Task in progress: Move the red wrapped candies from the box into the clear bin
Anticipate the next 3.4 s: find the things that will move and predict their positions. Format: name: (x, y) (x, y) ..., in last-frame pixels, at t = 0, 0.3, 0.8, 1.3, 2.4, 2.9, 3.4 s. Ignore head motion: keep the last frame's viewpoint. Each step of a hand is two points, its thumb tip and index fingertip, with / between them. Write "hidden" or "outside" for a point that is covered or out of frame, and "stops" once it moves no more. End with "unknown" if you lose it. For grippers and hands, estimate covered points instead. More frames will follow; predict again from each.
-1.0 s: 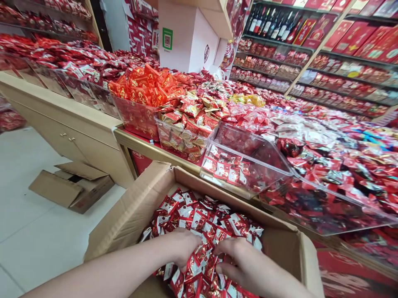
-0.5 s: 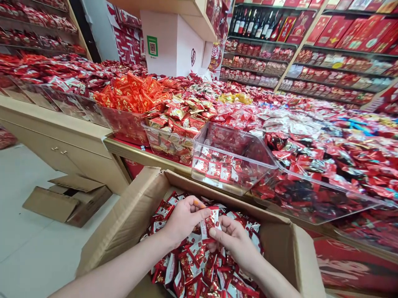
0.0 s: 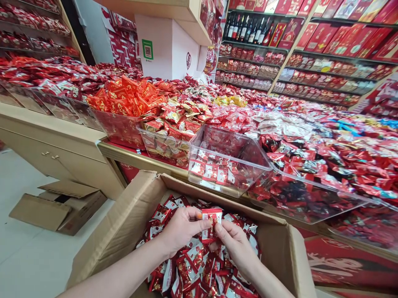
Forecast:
left hand: (213, 223)/(209, 225) (207, 212)/(210, 221) (210, 219)/(205, 206) (209, 218)/(207, 222) (204, 211)/(206, 215) (211, 241)/(218, 245) (209, 245)/(215, 251)
right hand: (218, 224)/(209, 233) (219, 226)/(211, 227) (219, 227)/(219, 209) (210, 233)/(212, 239) unknown

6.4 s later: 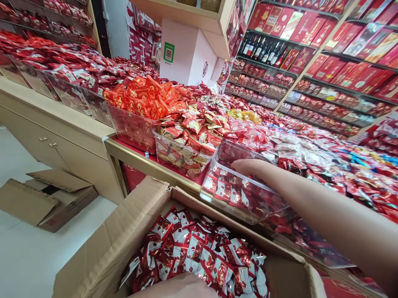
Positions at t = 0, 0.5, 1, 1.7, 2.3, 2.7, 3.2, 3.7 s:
red and white wrapped candy: hidden hidden hidden (213, 261) (223, 244) (221, 246) (225, 237) (226, 257)
right hand: (238, 183)/(235, 180) (243, 161)/(240, 160) outside (217, 269)/(221, 269) (232, 245)/(227, 246) (234, 242)/(228, 253) (230, 248)/(231, 249) (232, 264)/(223, 251)

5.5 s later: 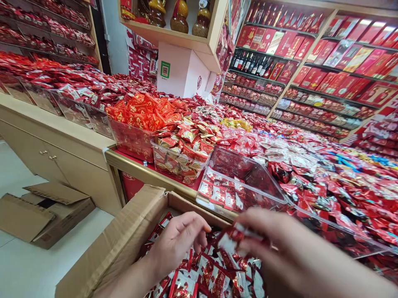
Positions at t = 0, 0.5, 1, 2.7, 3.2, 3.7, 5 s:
red and white wrapped candy: (235, 240) (209, 186) (207, 188) hidden (204, 192) hidden (207, 194)
left hand: (204, 221)/(210, 232) (208, 267)/(212, 269) (204, 289)/(209, 285) outside outside outside outside/(194, 293)
right hand: (246, 242)/(240, 242) (214, 185)/(217, 182) (212, 190)/(214, 189) unknown

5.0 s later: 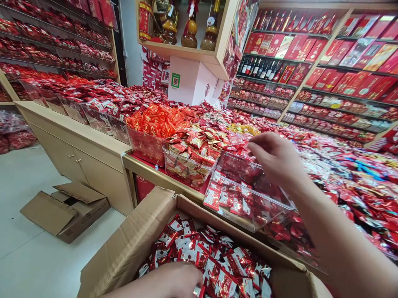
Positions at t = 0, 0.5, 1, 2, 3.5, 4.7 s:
left hand: outside/(202, 293) outside/(202, 283) (191, 278)/(194, 274) (231, 261)/(232, 248) (231, 253)/(226, 249) (235, 265)/(229, 259)

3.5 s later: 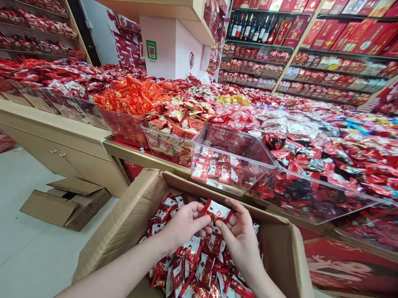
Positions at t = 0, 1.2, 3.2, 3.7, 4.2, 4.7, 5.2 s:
red and white wrapped candy: (217, 211) (210, 216) hidden hidden hidden hidden hidden
left hand: (214, 217)/(210, 214) (215, 226)/(211, 222) outside/(191, 279) (209, 232)/(211, 218) (213, 219)/(212, 220) (217, 233)/(219, 226) (217, 226)/(216, 213)
right hand: (222, 220)/(232, 202) (216, 226)/(213, 228) (222, 265)/(219, 270) (212, 246)/(209, 239) (217, 234)/(219, 244) (220, 239)/(214, 239) (228, 241)/(220, 229)

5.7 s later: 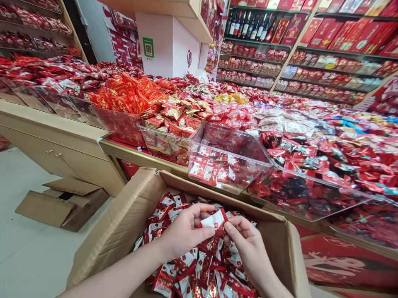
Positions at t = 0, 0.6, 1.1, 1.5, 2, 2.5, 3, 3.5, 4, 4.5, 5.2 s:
red and white wrapped candy: (214, 223) (216, 221) (228, 157) (221, 176) stops
red and white wrapped candy: hidden hidden hidden hidden hidden hidden (191, 248) (195, 202) (203, 212) (209, 213) (230, 181)
left hand: (215, 231)/(214, 209) (213, 219)/(212, 223) (189, 286)/(195, 275) (190, 285)/(195, 274) (190, 282)/(194, 268) unknown
right hand: (227, 224)/(227, 226) (229, 222)/(228, 225) (234, 150)/(232, 151) (231, 172)/(227, 172) (229, 169)/(225, 168) (232, 133)/(229, 131) (234, 138)/(229, 139) (219, 151)/(220, 154) (207, 217)/(207, 211) (215, 215)/(215, 225) (248, 179)/(243, 174)

